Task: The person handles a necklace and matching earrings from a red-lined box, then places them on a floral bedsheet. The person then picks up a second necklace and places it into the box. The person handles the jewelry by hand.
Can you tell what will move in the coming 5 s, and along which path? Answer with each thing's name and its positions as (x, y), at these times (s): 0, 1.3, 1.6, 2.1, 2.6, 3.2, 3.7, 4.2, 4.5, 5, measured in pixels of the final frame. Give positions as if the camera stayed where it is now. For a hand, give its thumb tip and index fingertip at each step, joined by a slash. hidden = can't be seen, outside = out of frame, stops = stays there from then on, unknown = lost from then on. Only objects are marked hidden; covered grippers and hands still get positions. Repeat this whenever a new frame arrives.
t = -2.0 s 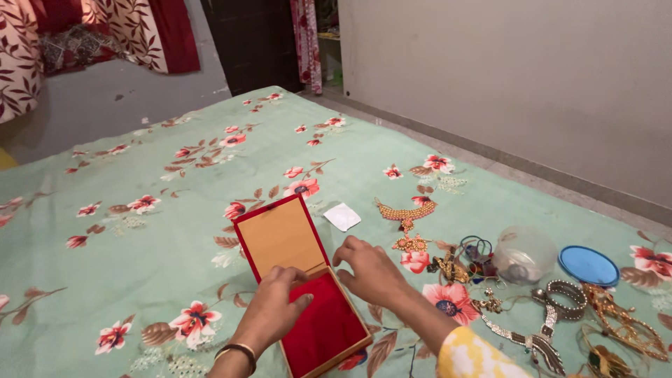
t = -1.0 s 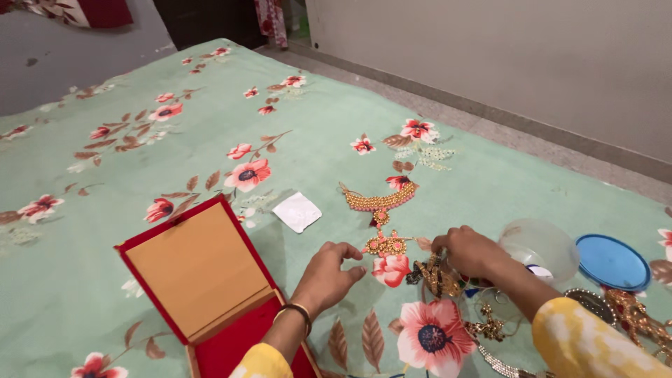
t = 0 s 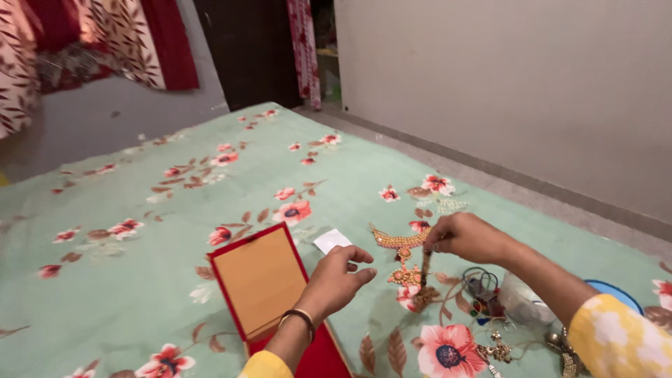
black-beaded necklace with gold pendant: (424, 279) (204, 367) outside (247, 314) (259, 289) (252, 297) (235, 302) (236, 302) (215, 314) (225, 321)
left hand: (373, 272)/(367, 263) (180, 264)/(201, 258) (178, 283)/(193, 262) (196, 310)/(191, 309) (134, 268)/(145, 278) (122, 264)/(152, 253) (113, 269)/(96, 279) (120, 273)/(107, 238) (120, 280)/(120, 269) (117, 265)/(120, 251)
right hand: (436, 248)/(428, 246) (252, 286)/(249, 263) (207, 297)/(205, 284) (299, 211)/(312, 204) (331, 180)/(352, 184) (349, 181)/(373, 190) (337, 183)/(354, 188) (339, 192)/(338, 190) (333, 189)/(335, 189) (326, 189)/(325, 184)

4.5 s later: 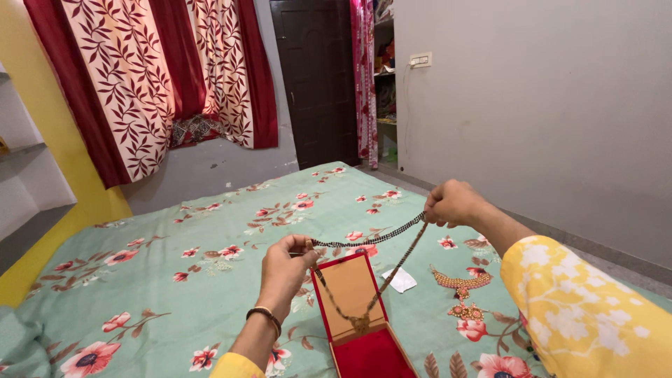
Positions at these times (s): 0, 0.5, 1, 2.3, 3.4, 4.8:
black-beaded necklace with gold pendant: (365, 278) (372, 282) (374, 277) (377, 295) (379, 323) (370, 346)
left hand: (317, 253)/(314, 248) (315, 244)/(313, 238) (315, 247)/(331, 240) (303, 268)/(305, 254) (318, 302)/(325, 309) (332, 309)/(336, 314)
right hand: (429, 215)/(429, 215) (426, 214)/(424, 211) (427, 209)/(424, 209) (445, 254)/(442, 253) (432, 283)/(433, 285) (388, 307)/(389, 309)

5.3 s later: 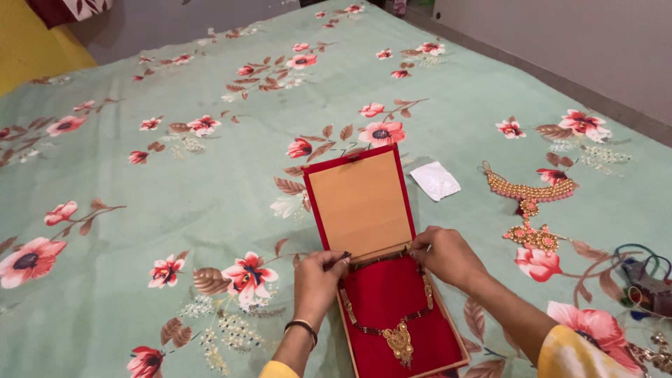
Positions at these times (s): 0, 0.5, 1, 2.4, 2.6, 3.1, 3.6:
black-beaded necklace with gold pendant: (392, 313) (394, 315) (394, 315) (397, 356) (395, 354) (398, 357) (401, 361)
left hand: (346, 261)/(345, 259) (337, 268)/(335, 258) (345, 287)/(347, 271) (366, 372)/(334, 344) (371, 366)/(336, 344) (363, 361)/(335, 345) (350, 365)/(357, 351)
right hand: (417, 253)/(414, 248) (415, 256)/(412, 247) (429, 281)/(426, 267) outside/(412, 371) outside/(411, 377) outside outside

